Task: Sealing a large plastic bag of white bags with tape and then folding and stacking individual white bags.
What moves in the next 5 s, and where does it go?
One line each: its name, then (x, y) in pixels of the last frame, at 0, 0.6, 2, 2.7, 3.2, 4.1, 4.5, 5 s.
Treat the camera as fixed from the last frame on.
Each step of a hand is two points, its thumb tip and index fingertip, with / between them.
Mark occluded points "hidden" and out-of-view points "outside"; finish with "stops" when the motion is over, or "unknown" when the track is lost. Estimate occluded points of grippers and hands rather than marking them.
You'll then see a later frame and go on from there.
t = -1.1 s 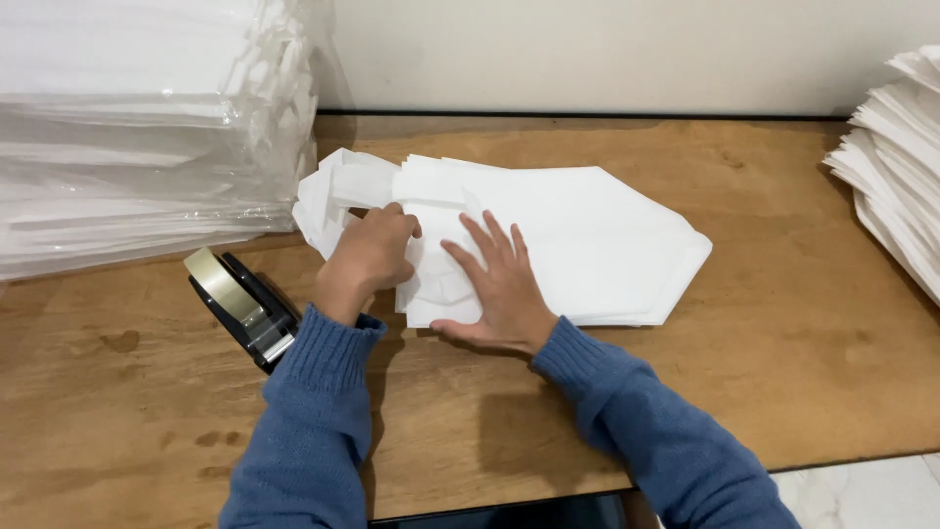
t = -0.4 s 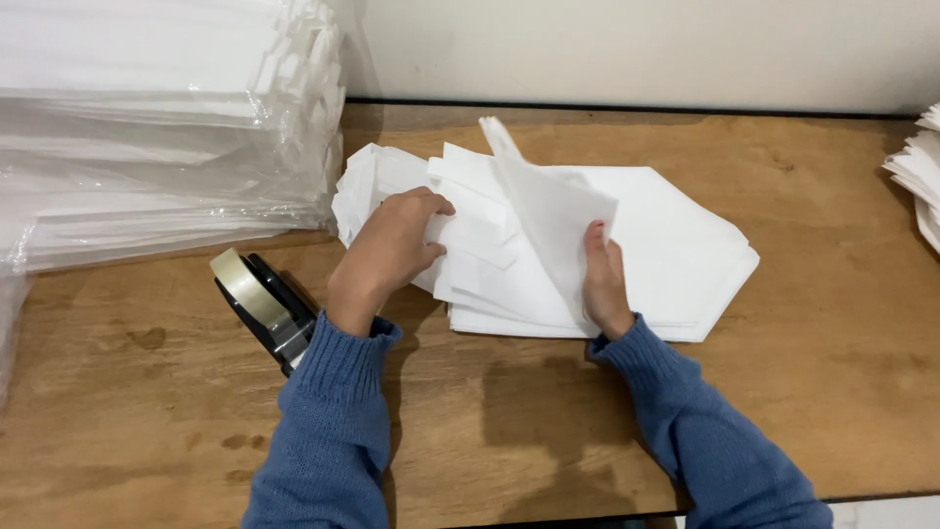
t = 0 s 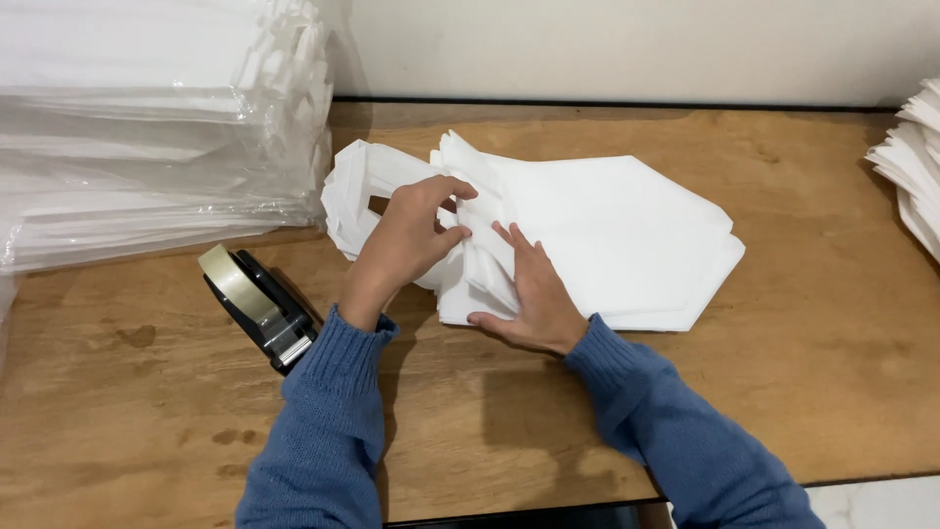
stack of white bags with handles: (558, 240) (557, 235) (560, 236) (558, 238) (565, 238) (575, 234) (576, 233) (563, 240)
left hand: (465, 234)/(471, 190) (378, 189)/(373, 155) (426, 192)/(406, 121) (436, 246)/(432, 237) (441, 225)/(443, 179) (476, 263)/(484, 251) (462, 237)/(470, 219) (456, 237)/(448, 190)
right hand: (468, 318)/(496, 233) (563, 233)/(546, 222) (544, 280)/(537, 217) (508, 278)/(499, 236) (479, 307)/(495, 240) (624, 227)/(603, 208) (613, 247)/(603, 224) (493, 291)/(506, 240)

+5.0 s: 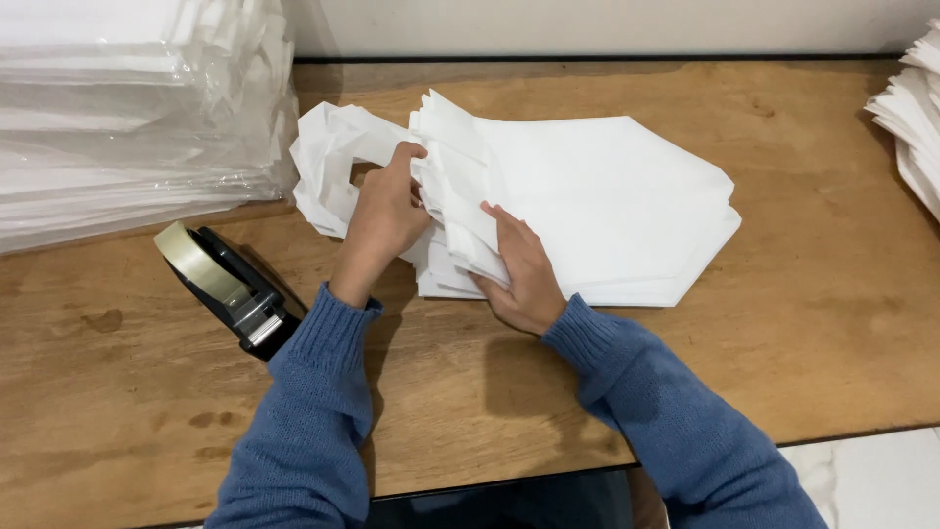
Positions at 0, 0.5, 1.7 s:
left hand: (430, 206)/(420, 156) (386, 131)/(377, 98) (417, 236)/(414, 231)
right hand: (471, 263)/(483, 208) (511, 230)/(502, 210) (528, 226)/(519, 203)

